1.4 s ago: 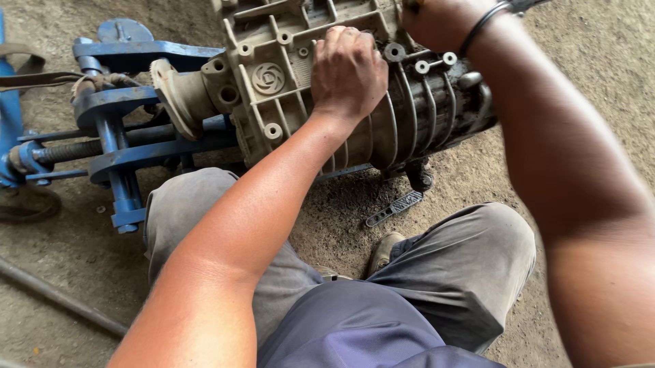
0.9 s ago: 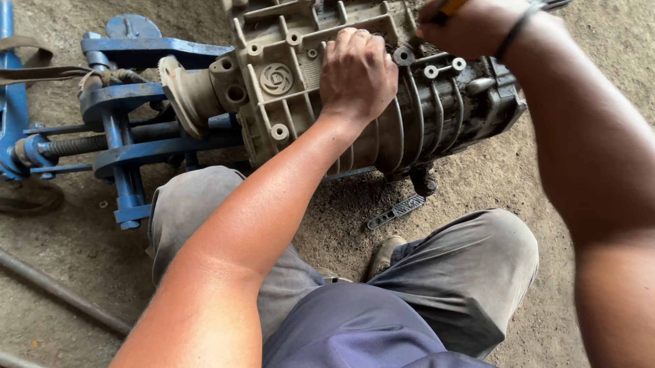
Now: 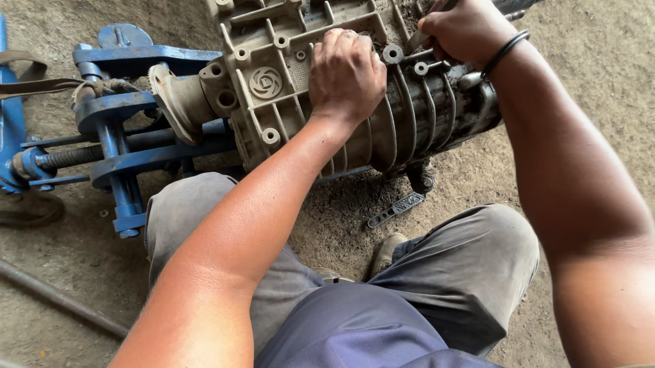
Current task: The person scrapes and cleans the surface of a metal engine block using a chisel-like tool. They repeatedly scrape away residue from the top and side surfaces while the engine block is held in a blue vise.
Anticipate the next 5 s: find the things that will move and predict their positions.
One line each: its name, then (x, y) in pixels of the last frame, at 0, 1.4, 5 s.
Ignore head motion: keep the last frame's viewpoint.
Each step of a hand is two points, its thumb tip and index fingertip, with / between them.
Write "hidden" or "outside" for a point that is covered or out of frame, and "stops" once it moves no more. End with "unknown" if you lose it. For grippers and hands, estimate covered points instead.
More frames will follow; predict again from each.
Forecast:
left hand: (366, 52)/(364, 55) (368, 55)/(361, 56) (379, 66)/(368, 71)

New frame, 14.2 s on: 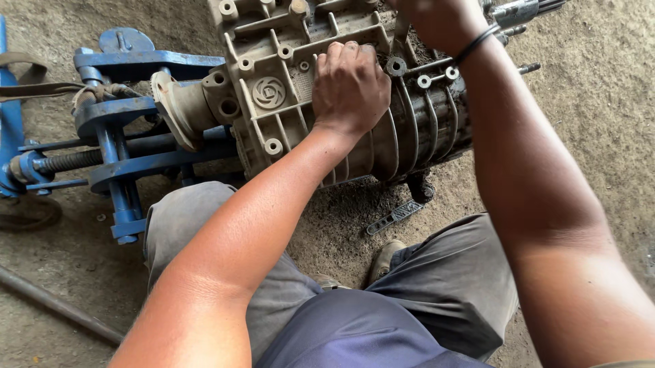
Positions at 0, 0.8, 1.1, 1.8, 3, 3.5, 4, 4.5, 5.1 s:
flat metal scraper blade with yellow end: (403, 16) (453, 25) (441, 17) (437, 8) (413, 21) (433, 34) (441, 25) (434, 33) (426, 26)
left hand: (373, 64)/(368, 69) (371, 61)/(368, 67) (371, 59)/(368, 63) (389, 56)/(375, 9) (424, 28)/outside (426, 27)/outside (365, 98)/(361, 90) (381, 109)/(376, 100) (385, 109)/(381, 99)
right hand: (404, 4)/(409, 4) (428, 47)/(435, 43) (418, 41)/(426, 36) (404, 31)/(412, 33) (398, 41)/(411, 51) (412, 50)/(409, 60) (420, 32)/(415, 50) (416, 50)/(418, 67) (415, 35)/(419, 44)

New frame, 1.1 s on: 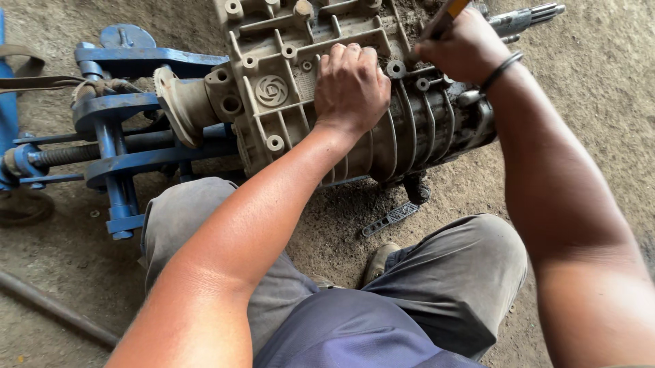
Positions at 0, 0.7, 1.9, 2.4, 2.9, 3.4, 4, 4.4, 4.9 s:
flat metal scraper blade with yellow end: (438, 26) (435, 16) (411, 28) (430, 41) (439, 33) (432, 40) (424, 33) (424, 32) (419, 25)
left hand: (372, 64)/(368, 68) (388, 61)/(375, 16) (423, 34)/outside (425, 34)/(427, 7) (365, 101)/(361, 94) (380, 113)/(376, 103) (385, 113)/(381, 103) stops
right hand: (417, 47)/(424, 43) (403, 38)/(411, 40) (397, 47)/(409, 57) (411, 56)/(408, 66) (419, 39)/(413, 56) (414, 56)/(417, 72) (413, 42)/(417, 50) (405, 44)/(403, 52) (401, 36)/(399, 45)

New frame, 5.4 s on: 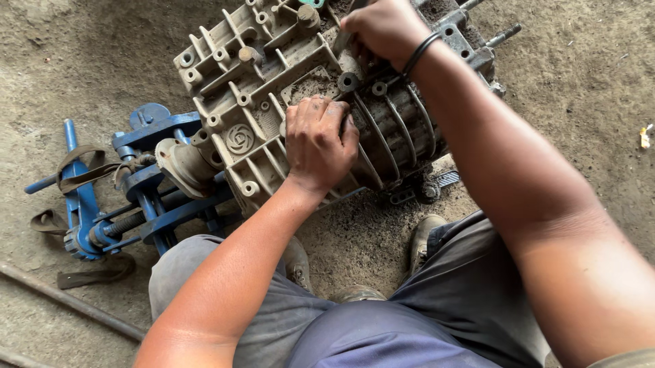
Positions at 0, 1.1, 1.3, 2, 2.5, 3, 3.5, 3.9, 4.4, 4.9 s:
flat metal scraper blade with yellow end: (355, 8) (345, 31) (341, 30) (326, 27) (326, 15) (325, 18) (333, 21) (332, 14) (335, 14) (366, 8)
right hand: (341, 22)/(340, 31) (358, 23)/(348, 36) unknown

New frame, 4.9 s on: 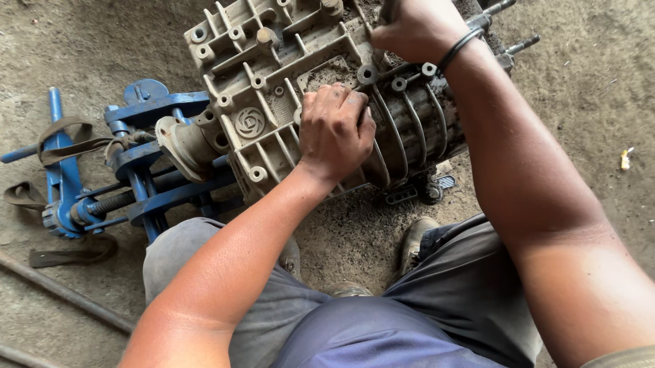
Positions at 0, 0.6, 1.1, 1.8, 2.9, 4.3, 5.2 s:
flat metal scraper blade with yellow end: (388, 10) (393, 19) (404, 4) (428, 24) (426, 33) (387, 26) (392, 6)
left hand: (365, 108)/(359, 99) (363, 108)/(358, 101) (360, 107)/(356, 101) (359, 106)/(357, 103) (355, 104)/(350, 78) (314, 67)/(314, 44) (263, 41)/(254, 27)
right hand: (380, 35)/(395, 36) (377, 44)/(390, 52) (381, 20)/(379, 33) (399, 41)/(402, 58) (390, 46)/(386, 67) (360, 40)/(372, 44) (358, 18)/(369, 38)

